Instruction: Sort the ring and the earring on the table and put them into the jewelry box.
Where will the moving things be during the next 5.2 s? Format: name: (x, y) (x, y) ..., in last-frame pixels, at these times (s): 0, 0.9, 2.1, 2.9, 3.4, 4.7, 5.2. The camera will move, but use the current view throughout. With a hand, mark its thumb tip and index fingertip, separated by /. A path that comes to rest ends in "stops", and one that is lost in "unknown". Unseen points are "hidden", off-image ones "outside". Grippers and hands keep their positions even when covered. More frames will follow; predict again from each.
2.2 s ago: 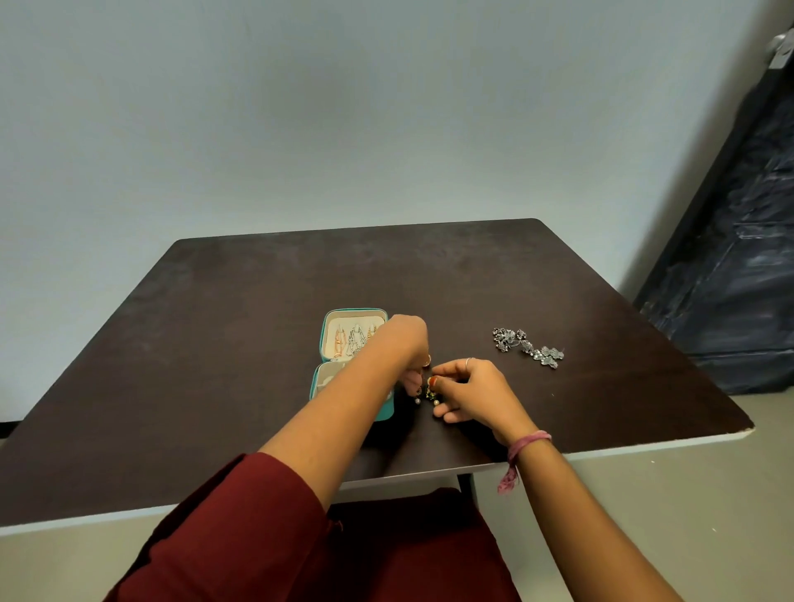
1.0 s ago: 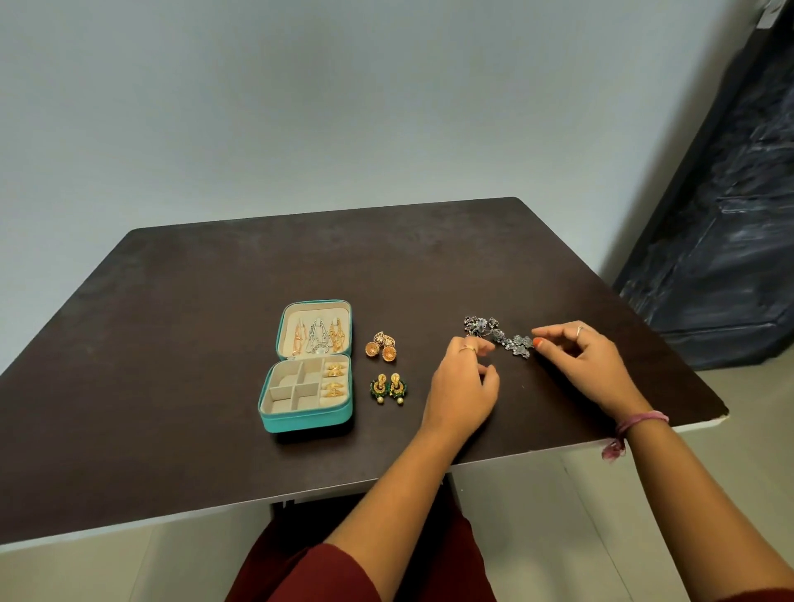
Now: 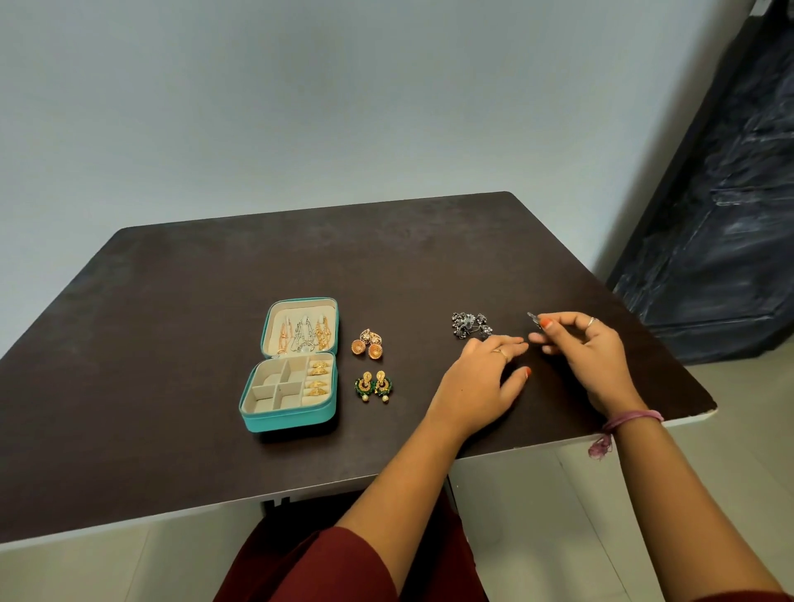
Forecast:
silver fan-shaped earring: (535, 320) (526, 331) (527, 335) (516, 344) (490, 339) (477, 357) (478, 352)
silver fan-shaped earring: (497, 345) (475, 344) (464, 347) (466, 357) (463, 349) (445, 348) (449, 354)
left hand: (526, 368)/(526, 342) (473, 344)/(474, 331) (474, 349)/(478, 342) (464, 345)/(471, 339) (463, 346)/(472, 334) (469, 347)/(459, 335) (446, 343)/(459, 335)
right hand: (546, 323)/(539, 320) (530, 340)/(527, 322) (532, 338)/(529, 327) (522, 340)/(512, 331) (497, 328)/(477, 314) (479, 355)/(471, 345) (481, 342)/(475, 339)

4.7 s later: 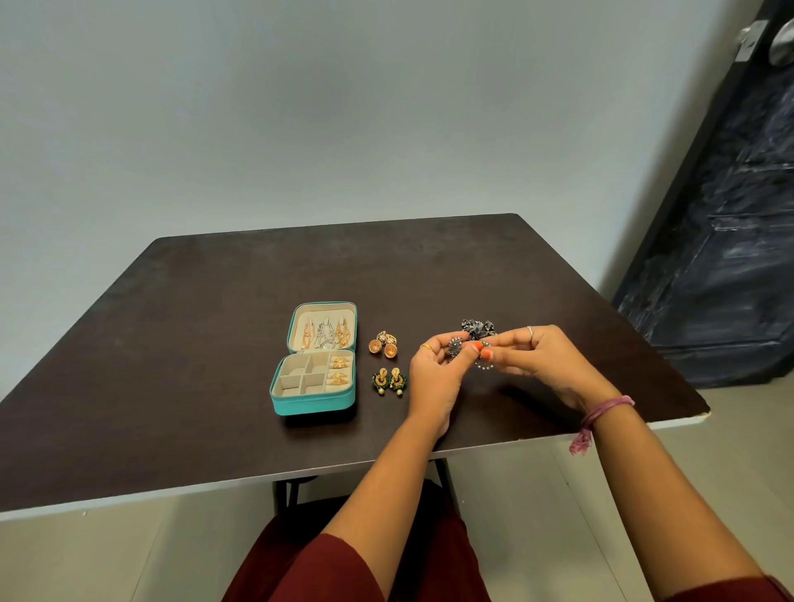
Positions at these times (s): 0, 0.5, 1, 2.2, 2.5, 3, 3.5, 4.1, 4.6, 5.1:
silver fan-shaped earring: (485, 355) (486, 352) (450, 374) (444, 378) stops
silver fan-shaped earring: (455, 348) (459, 353) (427, 374) (428, 381) stops
long dark silver chain earring: hidden hidden hidden hidden hidden hidden hidden (477, 319) (472, 309) (461, 308)
left hand: (477, 347)/(469, 336) (457, 342)/(469, 335) (429, 362)/(433, 364) (458, 330)/(468, 327) (474, 345)/(481, 336) (484, 337)/(489, 340) (491, 321)/(494, 322) (488, 301)/(496, 299) (471, 291)/(479, 286) (461, 289)/(470, 288)
right hand: (486, 353)/(480, 344) (489, 343)/(483, 339) (450, 362)/(442, 361) (534, 336)/(528, 333) (512, 344)/(511, 337) (513, 347)/(506, 338) (514, 346)/(507, 339) (513, 347)/(506, 340) (509, 337)/(502, 333) (478, 317)/(477, 321)

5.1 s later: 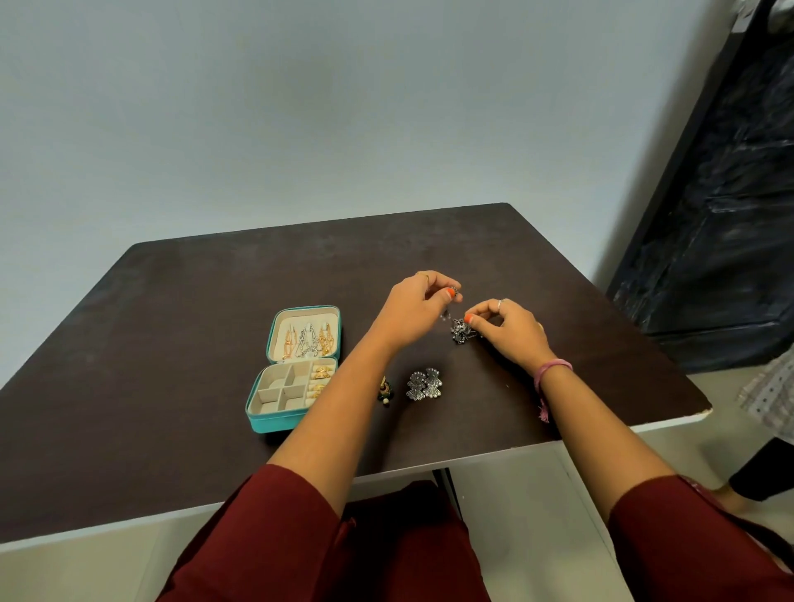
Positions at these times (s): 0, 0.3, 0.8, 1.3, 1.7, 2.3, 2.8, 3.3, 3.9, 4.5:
long dark silver chain earring: (448, 309) (449, 309) (449, 305) (438, 299) (440, 306) (458, 301) (464, 314) hidden hidden hidden
long dark silver chain earring: (466, 326) (470, 319) (480, 313) (468, 307) (479, 296) (494, 311) (493, 319) stops
silver dangling bell earring: hidden hidden hidden (461, 332) (461, 332) (461, 332) (461, 332) (464, 329) (468, 326) (469, 316)
left hand: (447, 289)/(457, 287) (443, 305)/(454, 286) (434, 315)/(453, 286) (419, 306)/(447, 277) (442, 293)/(447, 282) (461, 296)/(460, 282) (465, 297)/(468, 293) (474, 328)/(469, 326) (465, 317)/(472, 312) (458, 307)/(474, 301)
right hand: (468, 316)/(467, 320) (478, 306)/(476, 308) (488, 295)/(483, 297) (469, 281)/(467, 284) (477, 273)/(475, 264) (494, 291)/(497, 275) (491, 303)/(491, 290) (489, 305)/(490, 293) (491, 304)/(491, 293) (499, 302)/(491, 293)

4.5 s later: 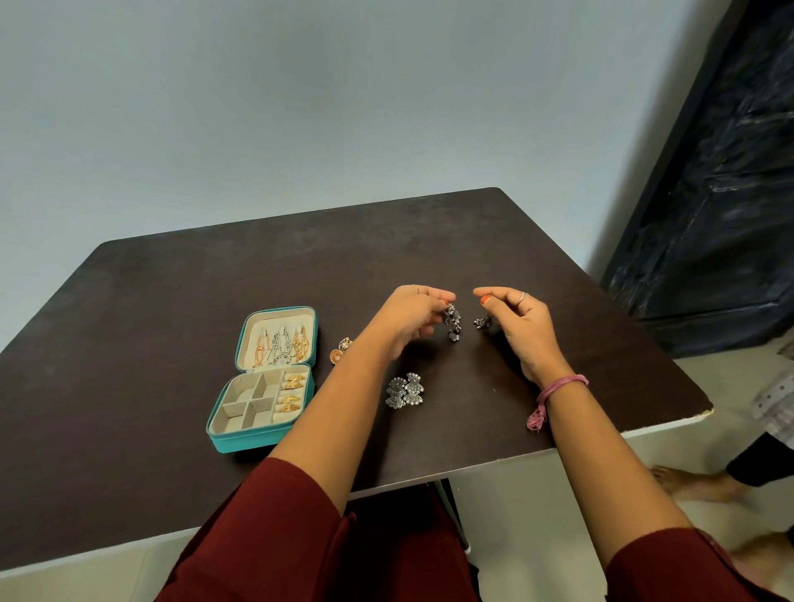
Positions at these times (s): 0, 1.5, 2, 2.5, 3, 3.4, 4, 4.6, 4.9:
long dark silver chain earring: hidden (431, 310) (438, 303) (431, 309) (418, 294) (399, 278) (378, 298) (385, 329) (390, 344)
long dark silver chain earring: (483, 318) (485, 314) (486, 315) (490, 319) (478, 304) (450, 286) (407, 292) (404, 327) (404, 343)
left hand: (441, 305)/(458, 298) (431, 306)/(454, 285) (435, 309)/(452, 279) (445, 287)/(453, 282) (429, 269)/(438, 260) (392, 262)/(415, 247) (376, 264)/(390, 256) (385, 307)/(393, 301) (388, 326)/(393, 324)
right hand: (485, 298)/(475, 290) (497, 290)/(482, 284) (490, 295)/(481, 286) (493, 296)/(488, 284) (475, 289)/(470, 278) (456, 252)/(440, 254) (422, 256)/(403, 258) (405, 308)/(395, 297) (404, 331)/(396, 324)

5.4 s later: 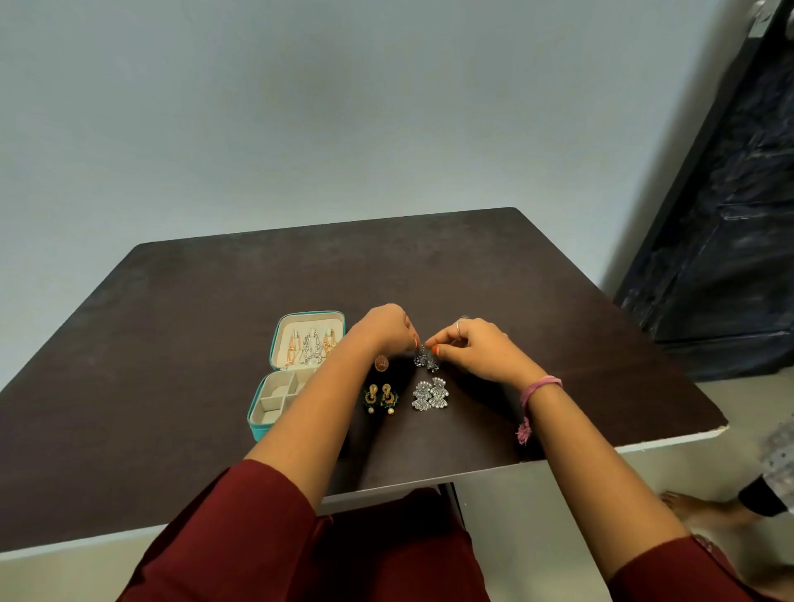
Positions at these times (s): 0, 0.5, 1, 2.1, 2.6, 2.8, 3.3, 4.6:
silver dangling bell earring: (473, 325) (473, 325) (472, 322) (466, 315) (454, 310) (465, 320) (466, 336) (464, 331)
silver dangling bell earring: (477, 348) (477, 348) (477, 348) (509, 348) (500, 340) (486, 334) (483, 329) (488, 326)
left hand: (413, 345)/(413, 345) (438, 309)/(446, 308) (448, 316)/(473, 309) (459, 297)/(461, 295) (458, 292)/(462, 289) (469, 309)/(471, 305) (481, 308)/(473, 319) (474, 300)/(473, 309)
right hand: (434, 349)/(422, 348) (501, 297)/(493, 291) (491, 354)/(488, 342) (513, 334)/(505, 328) (499, 326)/(489, 323) (493, 326)/(480, 312) (481, 318)/(471, 302) (490, 312)/(472, 292)

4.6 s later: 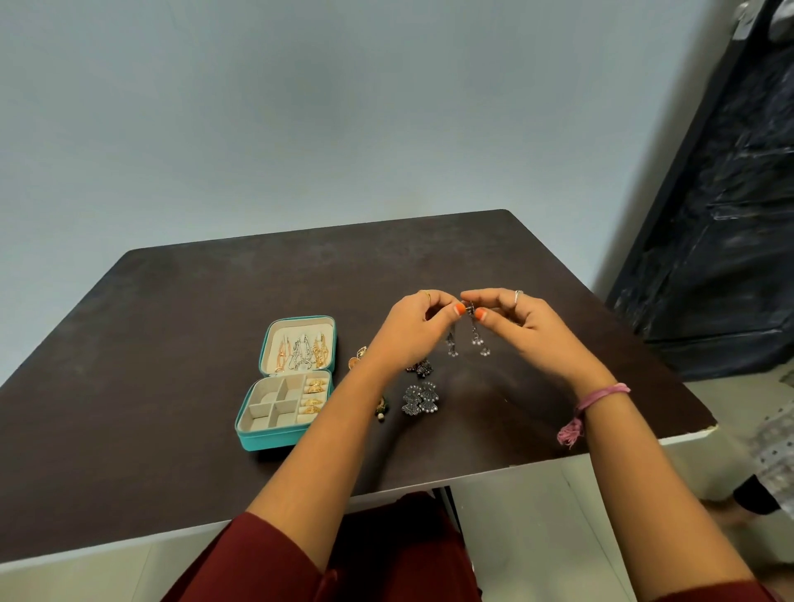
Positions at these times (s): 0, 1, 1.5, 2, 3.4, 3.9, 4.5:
silver dangling bell earring: (453, 335) (440, 317) (448, 320) (454, 343) (454, 358) hidden hidden
silver dangling bell earring: (476, 330) (461, 319) (472, 325) (478, 339) (469, 359) hidden hidden
left hand: (462, 304)/(462, 313) (447, 295)/(460, 285) (435, 316)/(459, 296) (446, 330)/(461, 323) (381, 310)/(395, 314) (352, 342)/(351, 347) (359, 349)/(366, 341)
right hand: (478, 316)/(460, 296) (470, 306)/(462, 297) (483, 293)/(464, 302) (496, 297)/(468, 314) (460, 321)/(442, 325) (373, 348)/(374, 351) (372, 349)/(371, 357)

